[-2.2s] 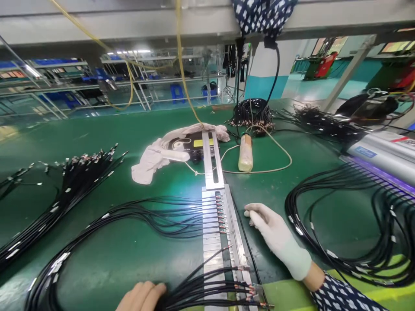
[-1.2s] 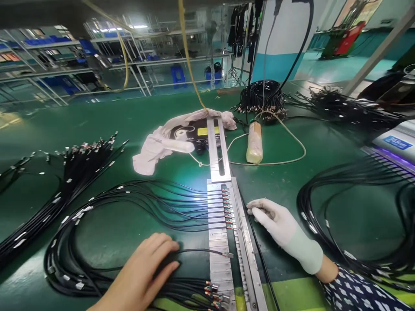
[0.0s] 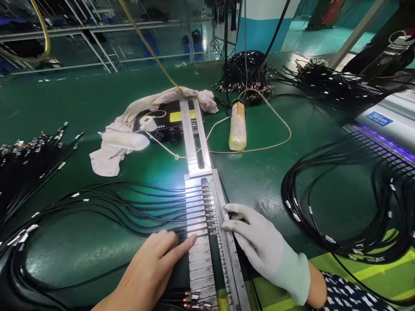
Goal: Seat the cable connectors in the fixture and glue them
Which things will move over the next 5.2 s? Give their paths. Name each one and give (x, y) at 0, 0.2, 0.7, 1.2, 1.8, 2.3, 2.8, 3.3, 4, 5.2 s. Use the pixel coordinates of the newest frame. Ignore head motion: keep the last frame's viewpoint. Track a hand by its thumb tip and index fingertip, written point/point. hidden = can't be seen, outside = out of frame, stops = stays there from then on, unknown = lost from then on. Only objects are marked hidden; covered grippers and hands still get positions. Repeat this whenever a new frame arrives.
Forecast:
black cable with connector: (58, 289) (50, 287) (56, 281) (56, 281) (56, 281) (56, 281) (56, 281) (56, 281) (56, 281) hidden
black cable with connector: hidden hidden outside (55, 298) (74, 291) outside hidden hidden hidden hidden
black cable with connector: hidden hidden hidden hidden hidden hidden outside (51, 306) outside hidden
left hand: (176, 249)/(197, 235) (172, 260)/(192, 241) (165, 288)/(162, 294) (188, 246)/(190, 253) (185, 252)/(203, 246) (168, 307)/(182, 283) (173, 276)/(181, 276) (177, 271)/(198, 254) (167, 281)/(184, 258) (177, 282)/(201, 260)

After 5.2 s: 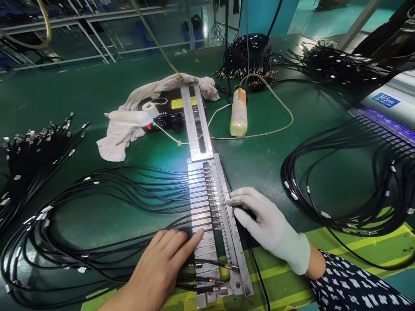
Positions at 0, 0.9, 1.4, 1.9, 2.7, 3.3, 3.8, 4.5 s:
black cable with connector: hidden hidden hidden (39, 303) (56, 275) (54, 281) hidden hidden
black cable with connector: hidden hidden hidden hidden hidden hidden (51, 283) (64, 276)
left hand: (181, 251)/(202, 233) (170, 257)/(197, 242) (169, 254)/(195, 238) (168, 278)/(177, 281) (195, 254)/(207, 253) (184, 268)/(207, 248) (175, 281)/(199, 268) (185, 262)/(209, 255)
right hand: (237, 209)/(228, 208) (237, 211)/(229, 211) (237, 209)/(229, 209) (243, 220)/(231, 219) (239, 217)/(232, 217) (240, 222)/(231, 219) (241, 226)/(232, 224) (243, 225)/(234, 224)

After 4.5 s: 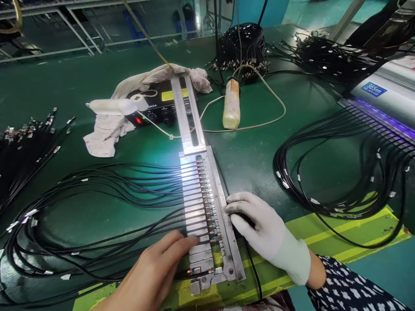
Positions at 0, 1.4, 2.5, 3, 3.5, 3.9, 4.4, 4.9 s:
slotted metal fixture: (198, 168) (194, 162) stops
black cable with connector: hidden outside (27, 274) (24, 276) hidden hidden hidden hidden
black cable with connector: (16, 299) (16, 299) (16, 299) (16, 299) outside outside outside (6, 292)
left hand: (179, 253)/(203, 244) (167, 255)/(179, 248) (158, 256)/(185, 233) (162, 250)/(188, 234) (164, 265)/(180, 248) (171, 255)/(186, 244) (170, 255)/(198, 241) (175, 255)/(202, 239)
right hand: (236, 215)/(227, 214) (229, 270)/(220, 224) (231, 230)/(227, 207) (229, 225)/(225, 208) (233, 229)/(226, 218) (235, 222)/(227, 214) stops

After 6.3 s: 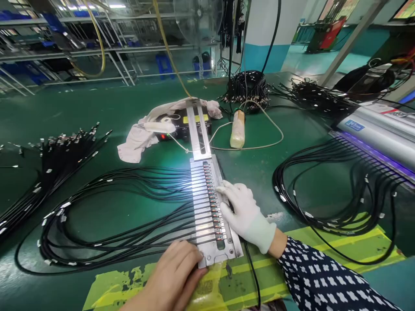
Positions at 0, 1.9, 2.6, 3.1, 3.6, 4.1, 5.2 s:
glue syringe with printed label: hidden hidden (269, 160) (276, 175) (304, 150) (314, 152) (242, 166)
tape-wrapped bottle: (238, 130) (236, 129) (251, 191) (246, 205) (230, 193) (238, 123) (239, 125)
left hand: (200, 267)/(206, 265) (203, 201)/(218, 191) (179, 101)/(190, 59) (171, 117)/(177, 102) (184, 168)/(200, 164) (245, 137)/(239, 125) (191, 164)/(191, 167)
right hand: (227, 202)/(217, 190) (235, 121)/(241, 119) (293, 182)/(237, 154) (294, 172)/(239, 163) (322, 134)/(281, 142) (322, 139)/(284, 142) (221, 169)/(217, 162)

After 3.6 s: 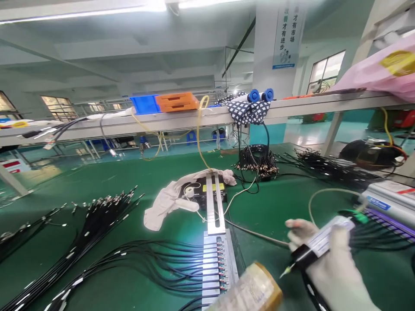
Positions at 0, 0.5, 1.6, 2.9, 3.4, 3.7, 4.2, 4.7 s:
glue syringe with printed label: (322, 241) (337, 242) (261, 251) (258, 250) stops
tape-wrapped bottle: (250, 292) (253, 195) stops
left hand: (207, 253)/(219, 245) (261, 211)/(254, 196) (209, 238)/(209, 240) stops
right hand: (332, 225)/(296, 226) (337, 229)/(301, 224) (240, 250)/(235, 241) (238, 254)/(234, 240) (237, 251)/(233, 237) (240, 252)/(235, 240) stops

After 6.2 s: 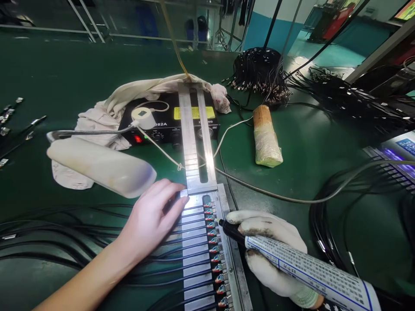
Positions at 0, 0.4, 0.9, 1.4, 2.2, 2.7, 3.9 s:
glue syringe with printed label: (302, 268) (300, 264) (306, 265) (303, 261) (310, 280) (309, 281) (312, 295)
right hand: (243, 249)/(238, 232) (245, 245)/(239, 230) (249, 247)/(242, 235) (247, 246)/(241, 231) (250, 257)/(243, 243) (252, 254)/(244, 245) (253, 270)/(246, 256)

